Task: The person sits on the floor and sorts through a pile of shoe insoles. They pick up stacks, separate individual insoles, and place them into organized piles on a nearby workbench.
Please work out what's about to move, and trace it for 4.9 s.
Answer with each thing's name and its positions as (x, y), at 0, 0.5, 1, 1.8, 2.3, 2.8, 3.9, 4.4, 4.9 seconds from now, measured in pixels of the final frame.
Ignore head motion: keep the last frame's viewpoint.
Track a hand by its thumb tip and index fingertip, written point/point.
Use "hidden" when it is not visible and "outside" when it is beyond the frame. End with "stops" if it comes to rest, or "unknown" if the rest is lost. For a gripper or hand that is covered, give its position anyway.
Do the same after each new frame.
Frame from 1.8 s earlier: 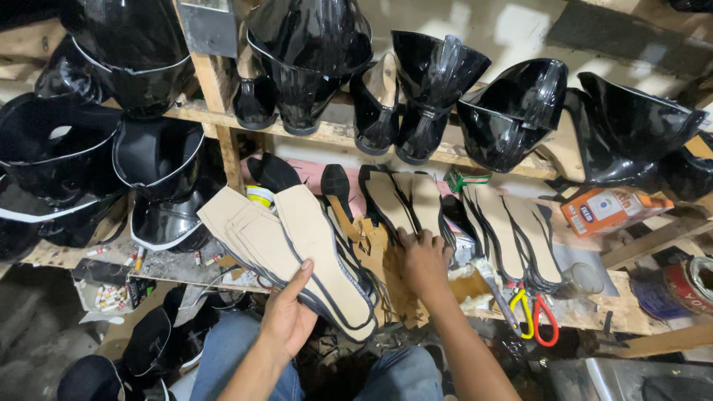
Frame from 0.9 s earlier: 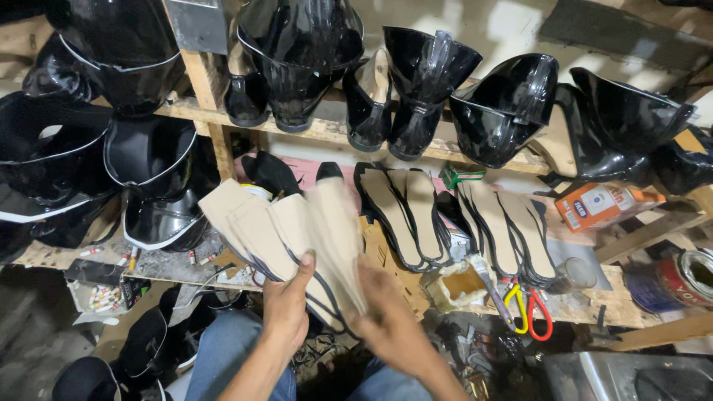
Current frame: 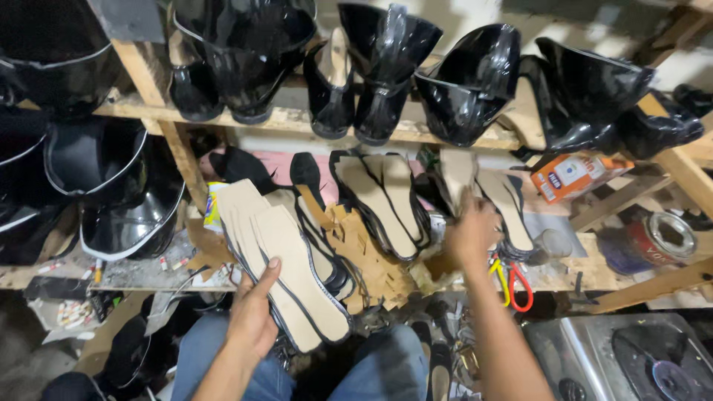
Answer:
stack of beige insoles with black edges: (278, 262) (286, 258) (287, 275) (284, 247) (288, 265) (286, 248) (297, 226) (302, 260) (311, 266)
left hand: (275, 263)/(277, 252) (304, 265)/(304, 250) (265, 258)/(297, 256) (293, 261)/(293, 246) (265, 260)/(295, 252) (291, 266)/(278, 245) (296, 259)/(292, 246) (314, 286)/(299, 254) (302, 267)/(299, 262)
right hand: (457, 225)/(466, 190) (467, 214)/(466, 206) (418, 235)/(423, 208) (360, 298)/(348, 254) (386, 231)/(394, 207) (321, 313)/(315, 250) (306, 280)/(323, 233) (447, 214)/(456, 187) (472, 214)/(480, 204)

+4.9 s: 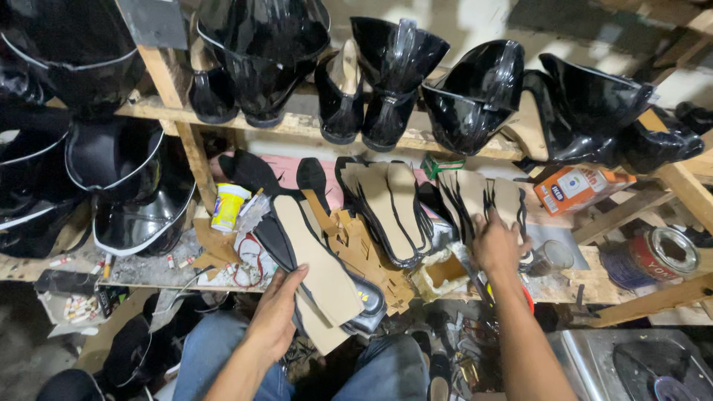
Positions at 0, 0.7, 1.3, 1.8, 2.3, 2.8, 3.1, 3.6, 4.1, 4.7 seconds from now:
stack of beige insoles with black edges: (315, 271) (313, 286) (292, 263) (295, 285) (294, 284) (281, 267) (287, 275) (295, 274) (292, 296) (294, 280)
left hand: (307, 271)/(303, 266) (284, 262)/(303, 259) (287, 263)/(293, 248) (281, 261)/(318, 262) (277, 271)/(290, 267) (278, 271)/(295, 264) (283, 272)/(299, 262) (294, 279)/(316, 277) (286, 278)/(304, 274) (277, 275)/(297, 267)
right hand: (476, 224)/(484, 215) (346, 285)/(315, 244) (323, 320)/(341, 250) (352, 291)/(375, 239) (464, 230)/(477, 211) (331, 310)/(338, 270) (361, 281)/(354, 266) (338, 297)/(346, 290) (368, 284)/(366, 264) (426, 239)/(428, 212)

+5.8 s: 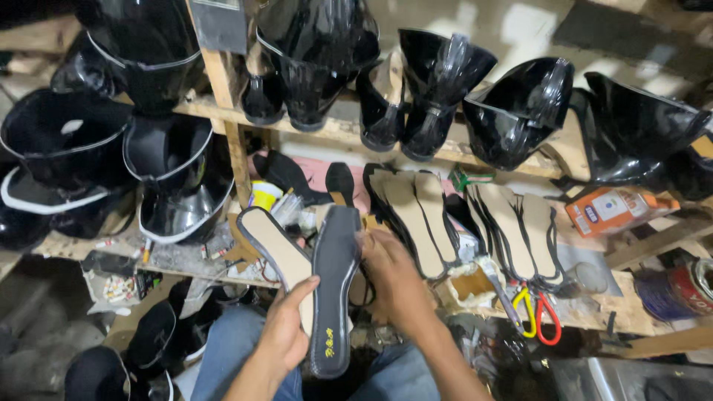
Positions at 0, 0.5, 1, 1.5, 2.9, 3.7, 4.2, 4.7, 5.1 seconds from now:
stack of beige insoles with black edges: (312, 278) (330, 277) (313, 262) (313, 269) (326, 248) (320, 234) (411, 209) hidden hidden
bunch of brown cardboard strips: (393, 263) (393, 263) (393, 263) (368, 238) (392, 280) stops
left hand: (314, 279)/(320, 266) (336, 289)/(349, 284) (292, 266)/(330, 255) (311, 273)/(320, 281) (334, 275)/(321, 244) (315, 263)/(311, 245) (320, 273)/(323, 264) (401, 224)/(377, 215) (408, 206)/(363, 205)
right hand: (373, 281)/(363, 243) (350, 295)/(347, 259) (334, 341)/(365, 268) (376, 261)/(382, 248) (510, 242)/(512, 231) (350, 289)/(361, 258) (406, 259)/(420, 225) (410, 295)/(413, 275) (379, 349)/(382, 331)

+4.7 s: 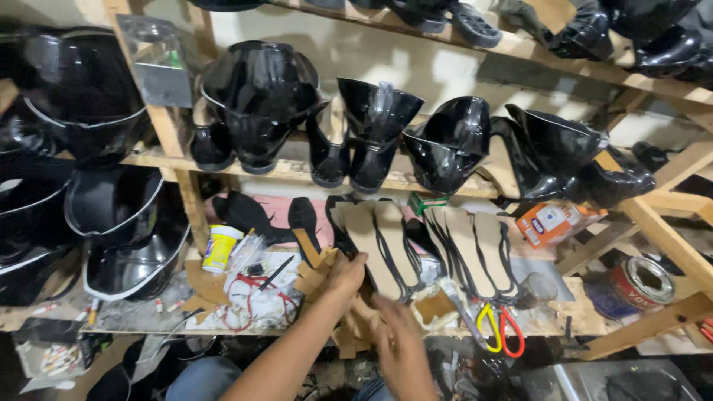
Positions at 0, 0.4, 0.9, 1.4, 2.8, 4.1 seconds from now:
thick stack of beige insoles: (362, 239) (360, 240) (358, 240) (343, 248) (279, 277) (265, 325)
left hand: (366, 253)/(342, 247) (372, 235)/(328, 238) (360, 225)/(338, 228) (337, 235)/(328, 226) (272, 277)/(285, 266) (287, 336)/(285, 314)
right hand: (378, 324)/(379, 303) (356, 386)/(357, 365) (358, 398)/(358, 377) (373, 291)/(381, 276) (306, 319)/(331, 281) (298, 364)/(301, 329)

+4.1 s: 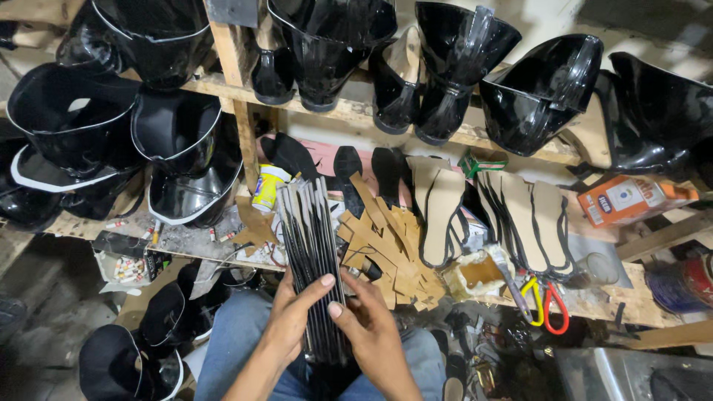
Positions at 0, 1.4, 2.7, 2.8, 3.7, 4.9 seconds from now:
thick stack of beige insoles: (314, 267) (292, 279) (308, 270) (309, 265) stops
small pile of beige insoles: hidden (345, 265) (396, 224) (396, 224) (390, 228) (390, 234)
left hand: (330, 280)/(328, 259) (287, 292)/(314, 286) (306, 280)/(318, 270) (315, 283)/(323, 269) (320, 280)/(324, 263) (305, 266)/(320, 254)
right hand: (339, 307)/(344, 275) (364, 312)/(375, 276) (372, 289)/(380, 253) (366, 291)/(371, 258) (365, 277)/(376, 243) (349, 312)/(354, 259)

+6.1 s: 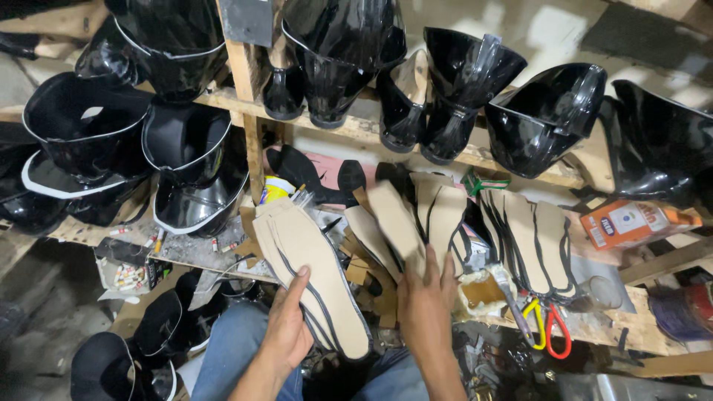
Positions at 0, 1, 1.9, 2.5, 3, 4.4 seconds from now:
thick stack of beige insoles: (309, 276) (300, 268) (354, 277) (284, 282) (307, 279) (289, 275)
small pile of beige insoles: (392, 234) (401, 225) (397, 244) (399, 241) (336, 258) hidden
left hand: (304, 270)/(323, 262) (265, 270)/(317, 250) (351, 271)/(362, 264) (286, 304)/(307, 292) (312, 298)/(318, 276) (270, 280)/(315, 274)
right hand: (395, 276)/(405, 246) (389, 288)/(407, 250) (418, 286)/(433, 256) (392, 291)/(413, 263) (350, 336)/(357, 291) (352, 318)/(361, 276)

